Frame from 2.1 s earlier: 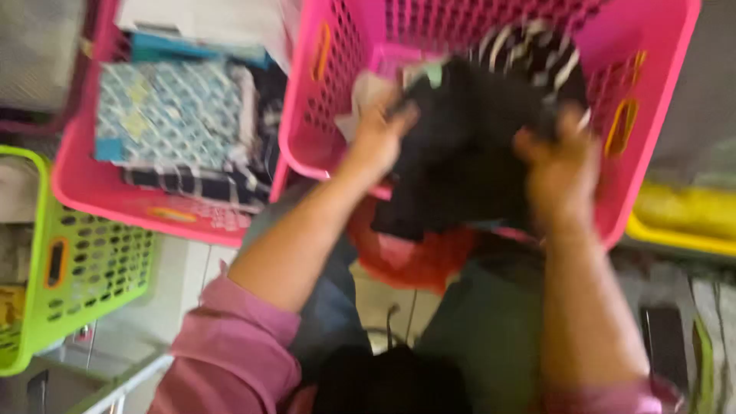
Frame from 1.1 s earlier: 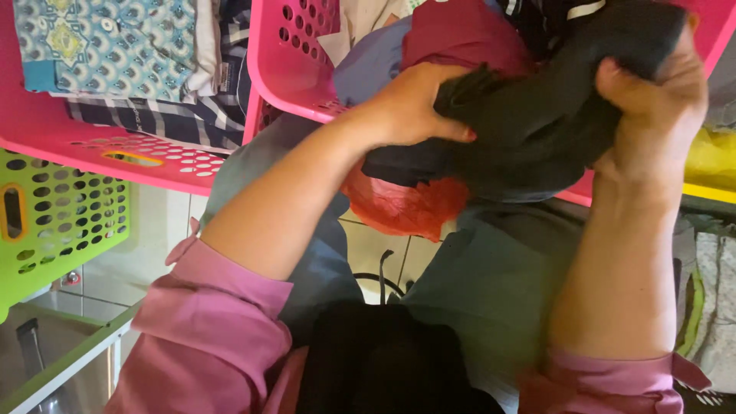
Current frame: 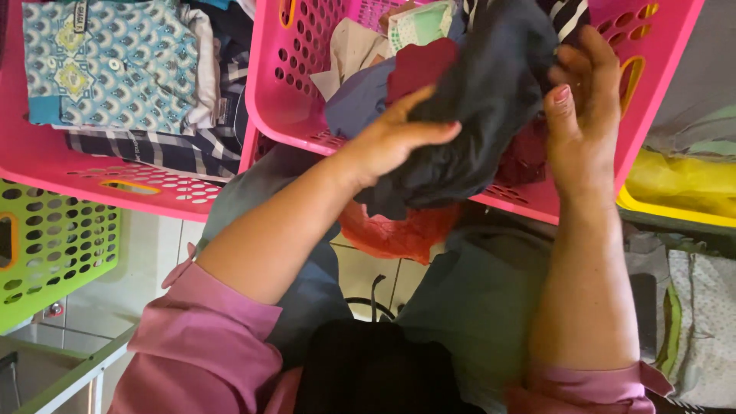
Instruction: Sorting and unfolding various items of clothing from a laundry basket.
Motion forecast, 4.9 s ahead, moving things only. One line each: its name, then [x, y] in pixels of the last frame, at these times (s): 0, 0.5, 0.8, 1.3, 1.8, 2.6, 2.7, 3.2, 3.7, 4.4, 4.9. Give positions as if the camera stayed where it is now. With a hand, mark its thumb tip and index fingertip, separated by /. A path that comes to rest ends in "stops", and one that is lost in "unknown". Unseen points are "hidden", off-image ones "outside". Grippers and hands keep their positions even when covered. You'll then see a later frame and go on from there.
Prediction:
black garment: [477, 109] [437, 114] [431, 122] [497, 94] [498, 124] [473, 113] [479, 96] [454, 112] [464, 107] stops
left hand: [454, 137]/[462, 100] [421, 73]/[407, 41] [441, 103]/[457, 76] [415, 67]/[404, 44] [477, 163]/[464, 124] [406, 98]/[407, 63] [417, 111]/[383, 55] [434, 125]/[432, 88] [386, 100]/[387, 61] [437, 131]/[426, 84] [430, 120]/[443, 106]
right hand: [555, 96]/[580, 40] [512, 107]/[531, 84] [454, 156]/[478, 80] [540, 84]/[542, 56] [538, 79]/[527, 100] [608, 81]/[610, 73] [617, 74]/[614, 63] [506, 110]/[519, 105] [570, 94]/[584, 82] [530, 92]/[548, 63] [552, 90]/[542, 94]

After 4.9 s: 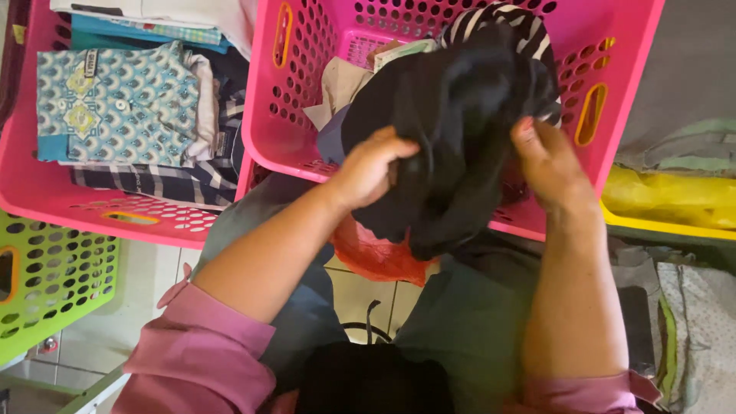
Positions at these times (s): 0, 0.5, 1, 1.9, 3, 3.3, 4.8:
black garment: [451, 138] [453, 107] [462, 142] [470, 120] [468, 113] [470, 118] [414, 134]
left hand: [414, 148]/[426, 135] [394, 131]/[396, 83] [442, 202]/[435, 130] [397, 125]/[399, 95] [406, 144]/[404, 105] [402, 139]/[398, 100] [374, 128]/[388, 101]
right hand: [522, 120]/[517, 122] [549, 115]/[553, 84] [518, 116]/[511, 95] [624, 119]/[597, 69] [504, 107]/[469, 88] [529, 102]/[500, 91] [436, 196]/[486, 84]

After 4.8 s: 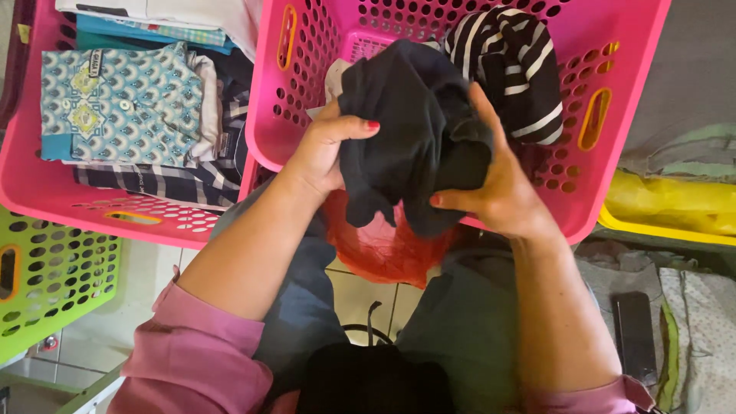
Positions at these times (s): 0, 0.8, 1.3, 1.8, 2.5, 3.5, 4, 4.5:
black garment: [414, 136] [490, 108] [428, 117] [437, 134] [420, 137] [395, 112] [470, 132] [462, 155]
left hand: [374, 129]/[388, 102] [376, 112]/[371, 67] [393, 157]/[425, 115] [403, 135]/[419, 131] [424, 151]/[415, 120] [394, 132]/[410, 122] [394, 122]/[404, 95] [403, 131]/[402, 153]
right hand: [436, 197]/[486, 85] [601, 115]/[621, 82] [507, 156]/[511, 107] [557, 119]/[560, 107] [439, 175]/[439, 106] [473, 193]/[508, 91] [519, 131]/[521, 105] [553, 118]/[557, 130]

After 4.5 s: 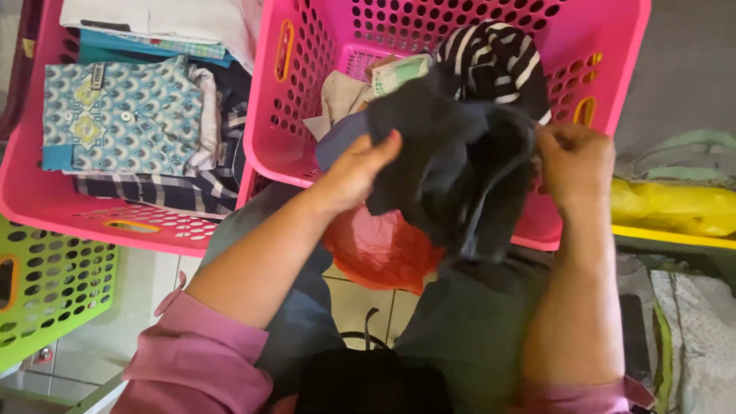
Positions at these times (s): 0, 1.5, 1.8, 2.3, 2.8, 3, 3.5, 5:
black garment: [454, 161] [468, 147] [451, 154] [449, 199] [493, 317] [444, 309] [380, 240] [380, 240]
maroon garment: [476, 191] [476, 191] [476, 191] [476, 191] [476, 191] [476, 191] [432, 141] [415, 140]
left hand: [397, 139]/[397, 160] [415, 150]/[381, 93] [441, 199]/[447, 125] [429, 210]/[450, 162] [396, 225]/[432, 190] [392, 253]/[414, 252] [385, 183]/[392, 150] [413, 130]/[416, 113]
right hand: [539, 125]/[544, 136] [542, 139]/[550, 85] [494, 196]/[483, 139] [469, 166]/[457, 115] [483, 301]/[449, 285] [448, 299]/[395, 274] [445, 196]/[438, 176] [401, 196]/[430, 111]

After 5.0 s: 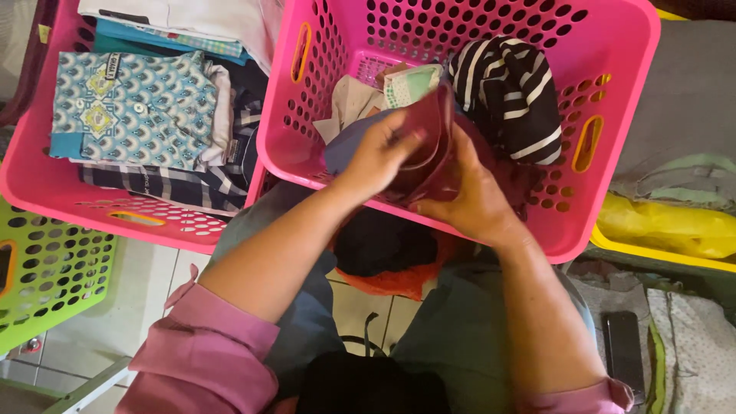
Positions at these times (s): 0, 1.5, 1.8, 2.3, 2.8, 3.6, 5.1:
maroon garment: [437, 149] [483, 170] [506, 157] [459, 162] [513, 219] [448, 154] [493, 167]
left hand: [428, 138]/[432, 123] [410, 173]/[432, 154] [429, 156]/[433, 148] [434, 174]/[443, 138] [426, 205]/[436, 191] [447, 206]/[445, 172] [407, 161]/[422, 138]
right hand: [413, 203]/[446, 121] [538, 160]/[543, 129] [575, 144]/[582, 129] [465, 172]/[459, 144] [540, 198]/[552, 193] [457, 200]/[447, 154] [562, 151]/[566, 143]

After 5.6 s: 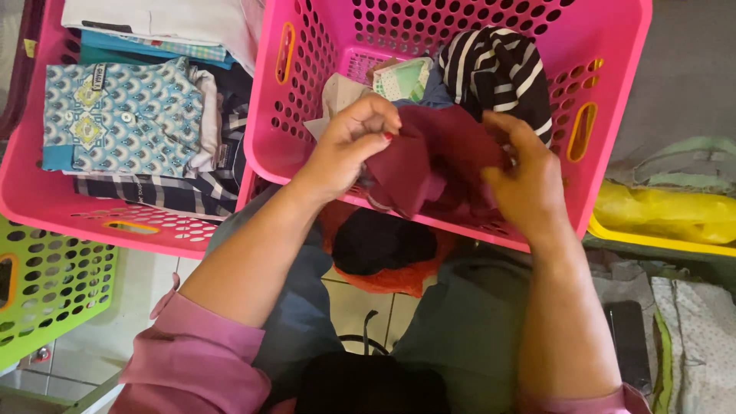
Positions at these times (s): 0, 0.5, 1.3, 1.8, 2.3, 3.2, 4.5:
maroon garment: [437, 159] [438, 164] [499, 184] [432, 171] [477, 155] [440, 161] [449, 166]
left hand: [389, 141]/[400, 124] [404, 149]/[408, 136] [445, 195]/[421, 200] [412, 175]/[410, 156] [390, 154]/[389, 134] [392, 159]/[397, 140] [403, 130]/[401, 134]
right hand: [489, 172]/[485, 119] [431, 186]/[416, 149] [617, 141]/[608, 146] [414, 215]/[425, 148] [560, 150]/[566, 135] [456, 176]/[455, 157] [496, 155]/[504, 140]

